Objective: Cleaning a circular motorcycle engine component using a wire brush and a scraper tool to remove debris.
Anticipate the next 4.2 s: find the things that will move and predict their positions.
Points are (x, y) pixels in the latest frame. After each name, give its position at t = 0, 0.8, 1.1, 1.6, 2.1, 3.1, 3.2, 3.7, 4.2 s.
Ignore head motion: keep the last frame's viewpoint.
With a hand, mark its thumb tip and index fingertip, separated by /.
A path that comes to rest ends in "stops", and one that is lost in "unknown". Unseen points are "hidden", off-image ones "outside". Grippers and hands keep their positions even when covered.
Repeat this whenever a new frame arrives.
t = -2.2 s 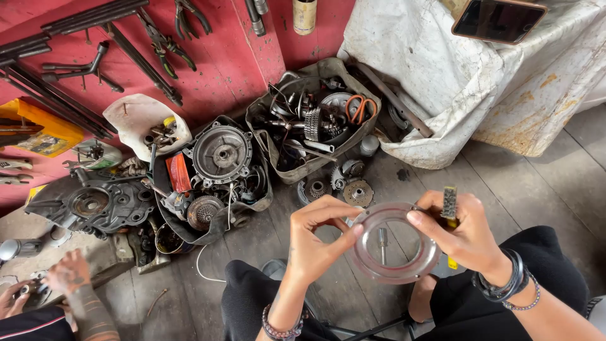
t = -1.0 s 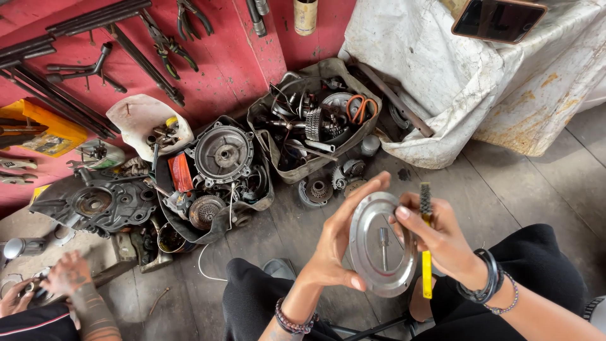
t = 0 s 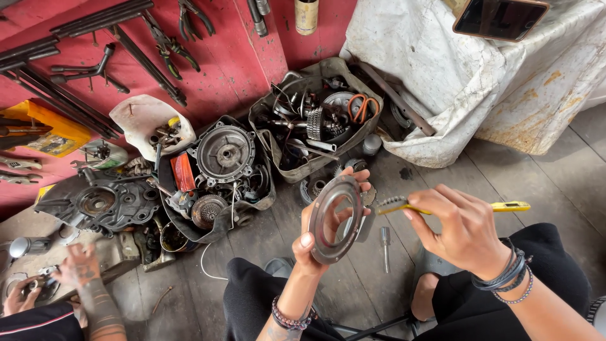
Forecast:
circular metal ring plate: (335, 220) (378, 242) (387, 244) (389, 245) (380, 241) (377, 241) (375, 241) (384, 240) (383, 241)
yellow-handled wire brush: (450, 207) (422, 234) (418, 235) (417, 240) (409, 247) (410, 243) (407, 248) (412, 241) (410, 239)
left hand: (314, 236)/(352, 171) (368, 275)/(392, 194) (387, 287)/(397, 196) (395, 291)/(395, 196) (386, 285)/(388, 187) (386, 287)/(386, 191) (381, 284)/(383, 189) (394, 288)/(391, 191) (396, 291)/(391, 194)
right hand: (407, 205)/(423, 197) (410, 223)/(421, 203) (404, 222)/(412, 198) (404, 224)/(409, 204) (391, 236)/(393, 216) (394, 235)/(394, 221) (390, 246)/(391, 232) (400, 233)/(407, 213) (398, 231)/(402, 215)

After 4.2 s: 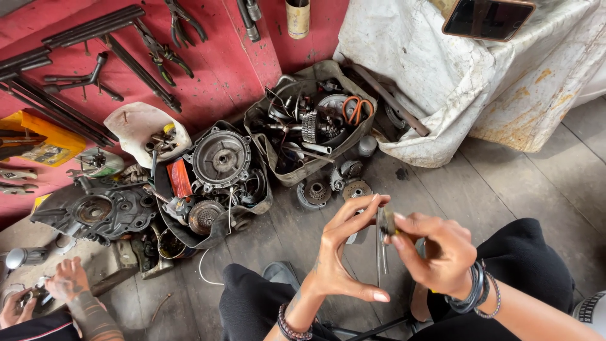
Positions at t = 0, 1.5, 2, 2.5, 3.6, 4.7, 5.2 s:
circular metal ring plate: (379, 246) (378, 252) (376, 252) (375, 253) (371, 251) (389, 223) (395, 228)
yellow-handled wire brush: (406, 243) (405, 254) (405, 248) (405, 245) (424, 229) (452, 222) (460, 226)
left hand: (392, 298)/(386, 199) (393, 305)/(386, 205) (391, 306)/(385, 204) (390, 306)/(385, 203) (367, 298)/(374, 193) unknown
right hand: (394, 236)/(397, 220) (394, 254)/(398, 240) (392, 246)/(392, 233) (390, 243)/(390, 229) (402, 236)/(414, 194) (426, 203)/(431, 158) (435, 206)/(441, 156)

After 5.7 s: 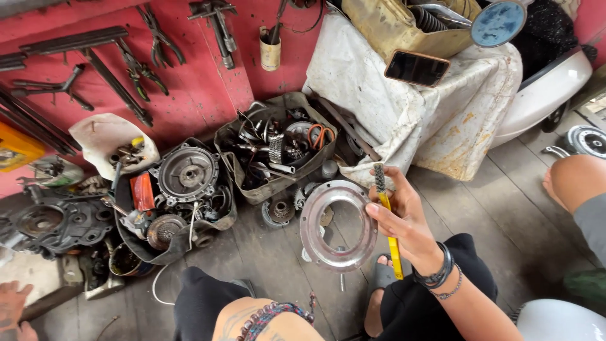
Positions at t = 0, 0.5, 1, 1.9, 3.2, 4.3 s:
circular metal ring plate: (338, 225) (344, 222) (332, 230) (289, 221) (286, 210) (302, 207)
yellow-handled wire brush: (389, 222) (398, 222) (386, 232) (361, 248) (361, 242) (339, 248)
left hand: (29, 323)/(42, 277) (123, 293)/(117, 266) (318, 288)/(349, 191) (297, 273)/(291, 168) (301, 253)/(281, 164) (253, 215)/(317, 168)
right hand: (370, 210)/(376, 171) (379, 211)/(389, 171) (367, 220)/(377, 183) (350, 250)/(349, 239) (339, 243)/(335, 234) (330, 250)/(331, 235)

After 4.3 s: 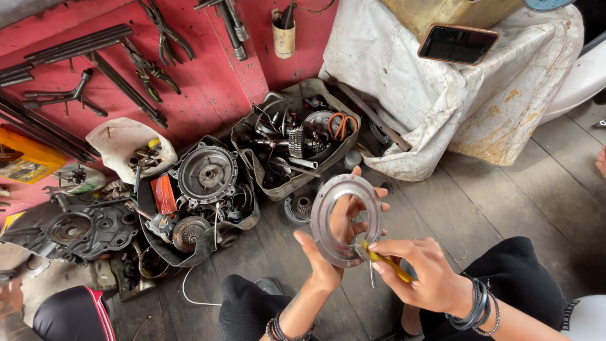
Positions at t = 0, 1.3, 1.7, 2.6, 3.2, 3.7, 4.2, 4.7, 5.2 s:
circular metal ring plate: (346, 221) (379, 236) (382, 243) (377, 242) stops
yellow-handled wire brush: (388, 262) (401, 253) (405, 248) (404, 254) (401, 256) (395, 271) (399, 261) (394, 271) (402, 254)
left hand: (292, 235)/(356, 171) (363, 236)/(395, 194) (372, 250)/(400, 197) (358, 242)/(396, 194) (363, 233)/(396, 194) stops
right hand: (376, 263)/(378, 247) (387, 256)/(386, 243) (394, 249)/(398, 239) (388, 251)/(391, 248) (386, 254)/(392, 258) (380, 263)/(381, 263) (382, 260)/(386, 261) (377, 263)/(379, 264) (385, 253)/(386, 251)

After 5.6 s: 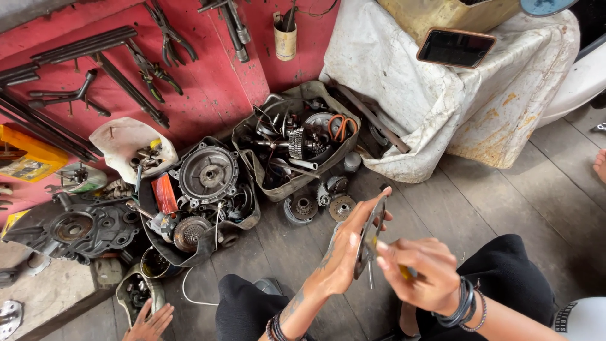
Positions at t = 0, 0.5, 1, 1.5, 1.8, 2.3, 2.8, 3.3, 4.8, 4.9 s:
circular metal ring plate: (370, 237) (367, 235) (366, 234) (365, 234) (366, 233) (359, 229) (359, 228) (359, 225) (364, 233) (366, 232)
yellow-handled wire brush: (395, 262) (390, 273) (389, 270) (386, 274) (387, 271) (382, 275) (381, 273) (381, 271) (386, 267) (387, 262)
left hand: (356, 230)/(389, 191) (353, 229)/(387, 189) (354, 229)/(386, 188) (350, 226)/(386, 187) (351, 227)/(387, 189) (340, 223)/(379, 186) (342, 219)/(381, 188) (338, 216)/(379, 187) (347, 217)/(382, 187) (348, 215)/(383, 187)
right hand: (378, 259)/(380, 259) (374, 264)/(377, 265) (375, 264)/(375, 260) (372, 264)/(373, 265) (373, 264)/(374, 265) (366, 269)/(365, 266) (367, 266)/(365, 263) (365, 264)/(364, 261) (371, 262)/(371, 257) (373, 259)/(372, 254)

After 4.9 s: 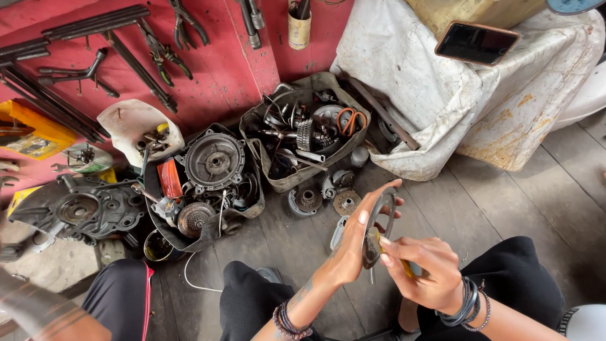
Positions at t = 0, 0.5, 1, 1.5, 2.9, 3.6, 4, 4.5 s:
circular metal ring plate: (379, 227) (378, 229) (368, 224) (368, 223) (370, 230) (358, 221) (363, 227) (361, 227)
yellow-handled wire brush: (398, 259) (397, 263) (389, 269) (387, 268) (393, 265) (385, 269) stops
left hand: (363, 209)/(398, 183) (362, 212)/(397, 184) (354, 209)/(387, 185) (362, 205)/(393, 193) (361, 204)/(391, 195) (340, 197)/(382, 186) (344, 195)/(388, 195) (349, 200)/(385, 193)
right hand: (383, 255)/(383, 250) (379, 260)/(380, 258) (373, 263)/(370, 257) (372, 263)/(368, 254) (376, 260)/(374, 255) (369, 261)/(363, 256) (370, 263)/(366, 256) (372, 263)/(364, 248)

